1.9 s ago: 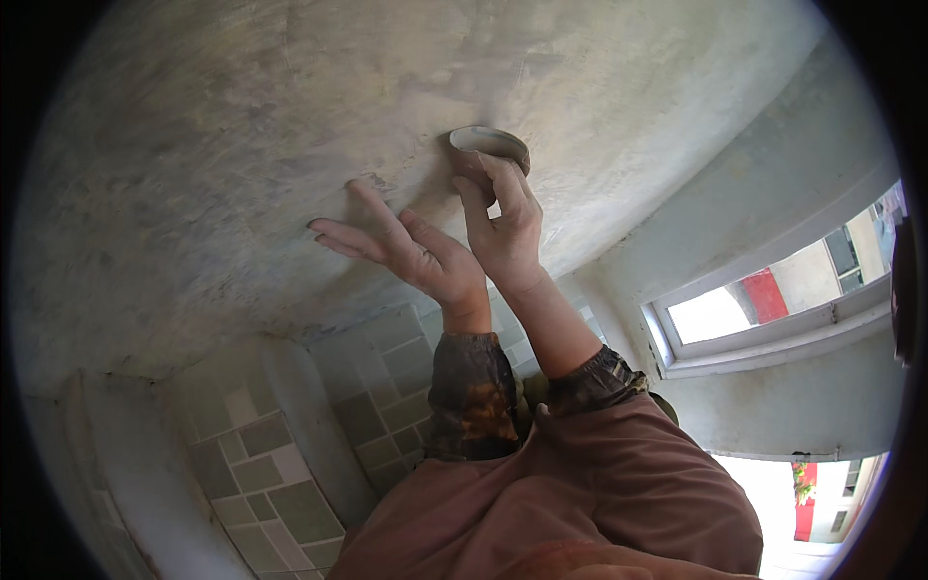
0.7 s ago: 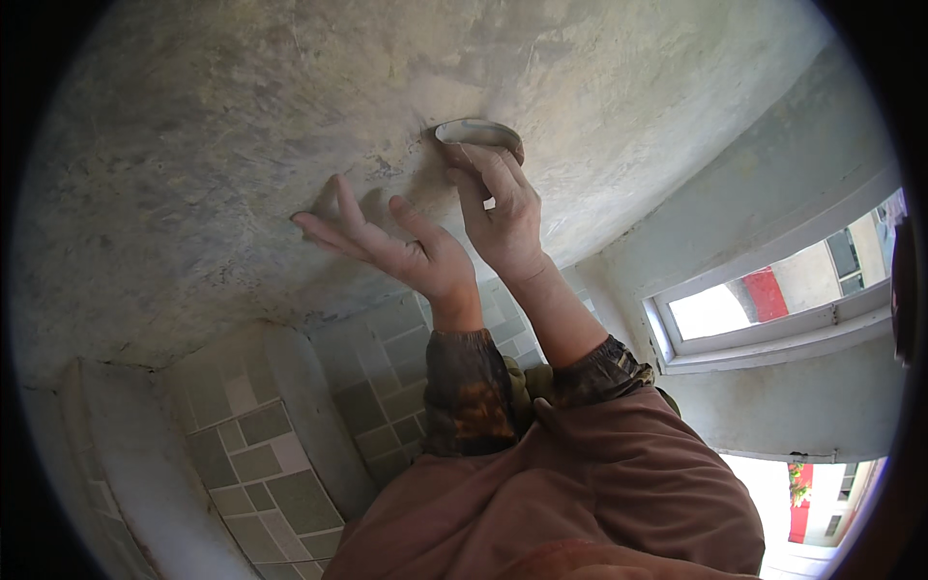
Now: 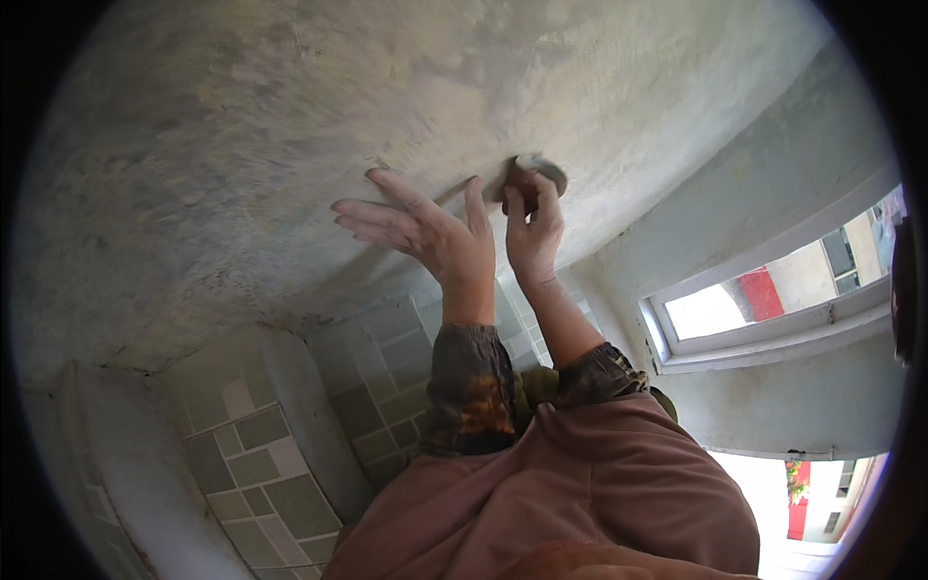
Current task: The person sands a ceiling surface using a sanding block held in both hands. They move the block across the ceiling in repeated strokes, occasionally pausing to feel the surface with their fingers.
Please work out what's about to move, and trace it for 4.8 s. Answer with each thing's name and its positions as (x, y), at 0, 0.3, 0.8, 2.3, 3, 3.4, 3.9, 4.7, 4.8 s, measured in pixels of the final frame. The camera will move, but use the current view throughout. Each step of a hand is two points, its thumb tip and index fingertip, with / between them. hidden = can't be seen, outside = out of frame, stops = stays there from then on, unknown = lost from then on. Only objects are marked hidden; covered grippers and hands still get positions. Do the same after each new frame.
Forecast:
red sandpaper sheet with pale backing: (534, 177) (532, 193) (548, 188) (565, 227) (586, 202) (525, 171) (498, 160) (530, 136) (537, 140)
left hand: (476, 178)/(365, 174) (480, 181)/(367, 173) (494, 183)/(395, 170) (544, 223)/(537, 206) (565, 226)/(531, 184) (508, 198)/(505, 172) (484, 191)/(477, 181) (525, 176)/(565, 152) (527, 183)/(566, 150)
right hand: (510, 192)/(519, 176) (510, 192)/(522, 179) (536, 186)/(546, 174) (593, 232)/(585, 204) (576, 225)/(585, 202) (537, 225)/(531, 187) (508, 204)/(495, 157) (516, 220)/(498, 175) (521, 229)/(500, 182)

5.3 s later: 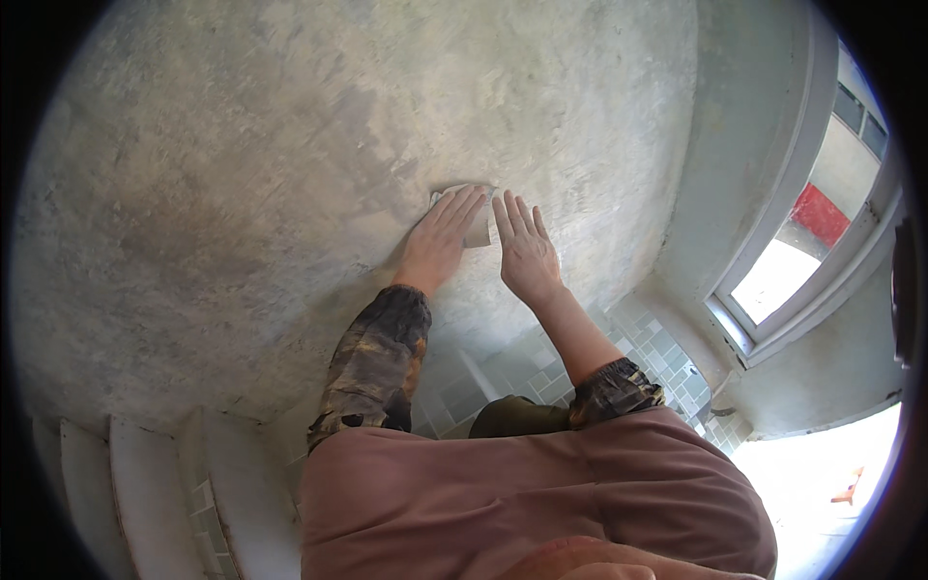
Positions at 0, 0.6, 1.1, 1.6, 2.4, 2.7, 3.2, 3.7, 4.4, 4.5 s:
red sandpaper sheet with pale backing: (467, 215) (407, 215) (419, 224) (409, 154) (390, 87) (376, 66) (366, 76) (361, 78) (368, 104) (364, 107)
left hand: (465, 235)/(479, 194) (398, 234)/(407, 189) (411, 238)/(419, 193) (410, 180)/(414, 125) (400, 108)/(393, 56) (386, 95)/(384, 42) (383, 104)/(395, 50) (371, 108)/(391, 53) (378, 132)/(398, 80) (370, 137)/(395, 82)
right hand: (515, 245)/(497, 205) (500, 249)/(475, 193) (498, 248)/(466, 192) unknown

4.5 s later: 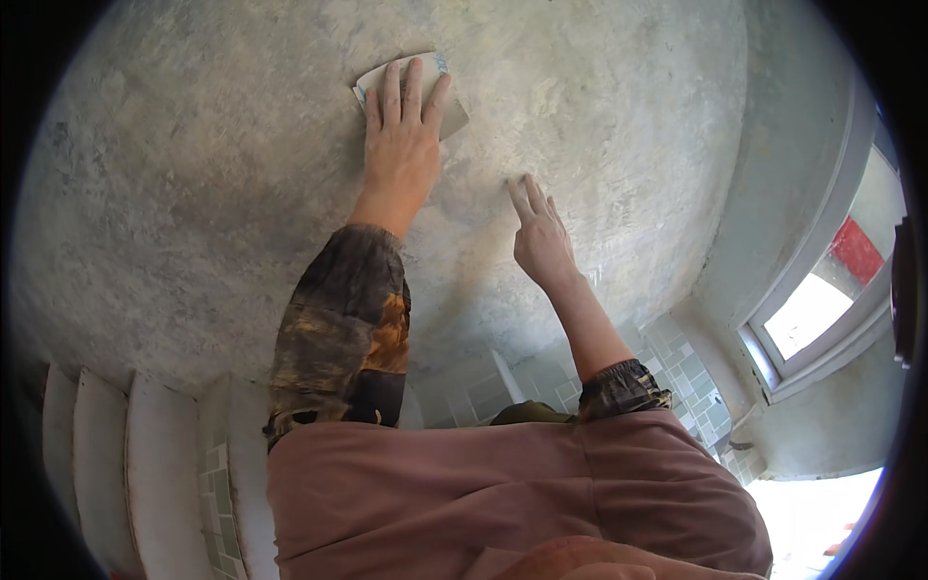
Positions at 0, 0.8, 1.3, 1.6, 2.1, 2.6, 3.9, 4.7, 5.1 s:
red sandpaper sheet with pale backing: (413, 99) (396, 93) (391, 81) (388, 70) (386, 72) (385, 73) (401, 60) (406, 58) (414, 43)
left hand: (418, 129)/(445, 76) (405, 126)/(427, 72) (400, 112)/(427, 56) (407, 107)/(416, 49) (406, 97)/(413, 42) (403, 95)/(412, 42) (414, 94)/(436, 38) (424, 80)/(433, 29) (432, 70)/(440, 16)

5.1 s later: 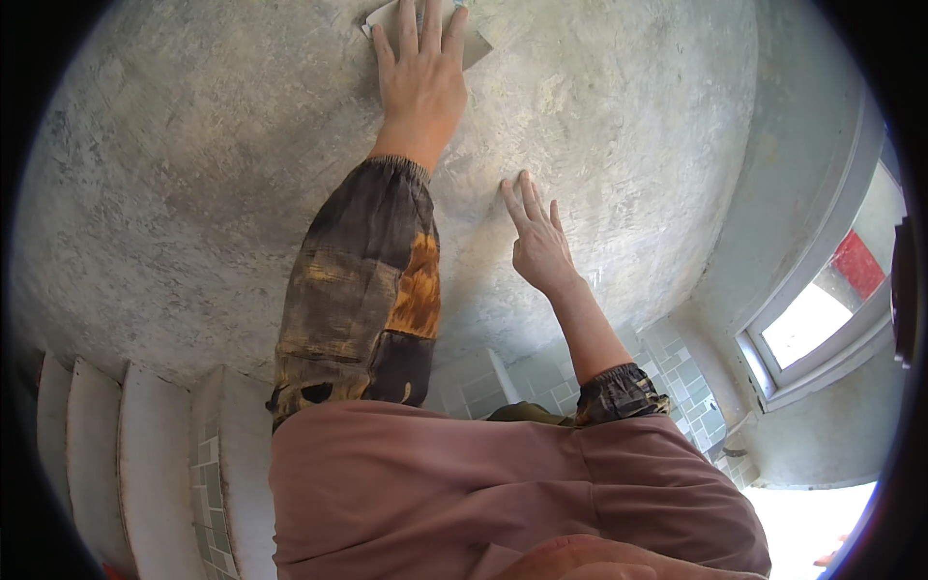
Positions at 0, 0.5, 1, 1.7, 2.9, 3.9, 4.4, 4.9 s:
red sandpaper sheet with pale backing: (428, 32) (437, 20) (434, 19) (419, 68) hidden (438, 66) (426, 90) (425, 114)
left hand: (444, 60)/(457, 6) (456, 45)/outside (453, 47)/outside (430, 98)/(457, 43) unknown

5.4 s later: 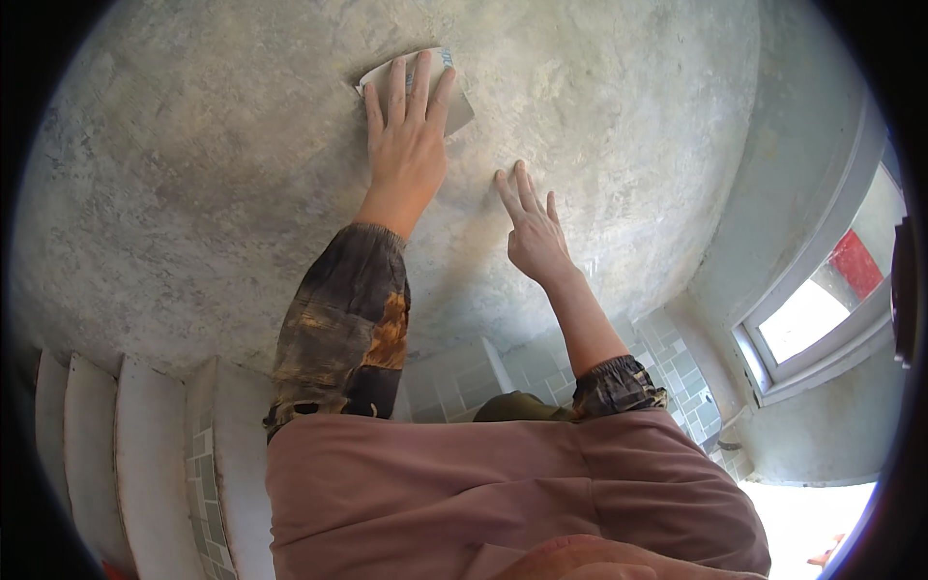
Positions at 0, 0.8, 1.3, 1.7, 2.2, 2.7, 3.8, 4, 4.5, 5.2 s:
red sandpaper sheet with pale backing: (416, 93) (423, 91) (430, 96) (426, 88) (415, 61) (404, 68) (436, 108) stops
left hand: (424, 123)/(452, 69) (434, 125)/(456, 70) (442, 130)/(463, 74) (438, 122)/(460, 67) (429, 96)/(447, 37) (422, 103)/(437, 46) (443, 141)/(469, 87) (447, 137)/(467, 86) (446, 141)/(469, 87) (452, 136)/(467, 86)

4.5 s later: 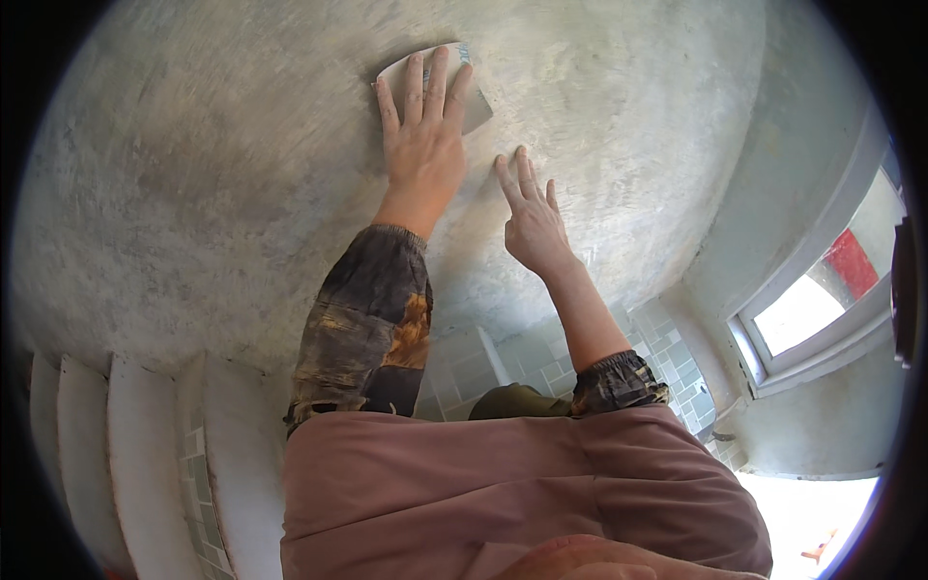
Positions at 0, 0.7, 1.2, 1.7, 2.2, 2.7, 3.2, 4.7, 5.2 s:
red sandpaper sheet with pale backing: (434, 88) (436, 87) (437, 97) (445, 130) (453, 161) (498, 206) (494, 202) (550, 127) (564, 106)
left hand: (443, 126)/(468, 70) (449, 121)/(466, 69) (447, 131)/(469, 75) (451, 163)/(476, 111) (465, 191)/(486, 148) (490, 193)/(508, 184) (479, 190)/(483, 164) (525, 36)/outside (537, 33)/outside

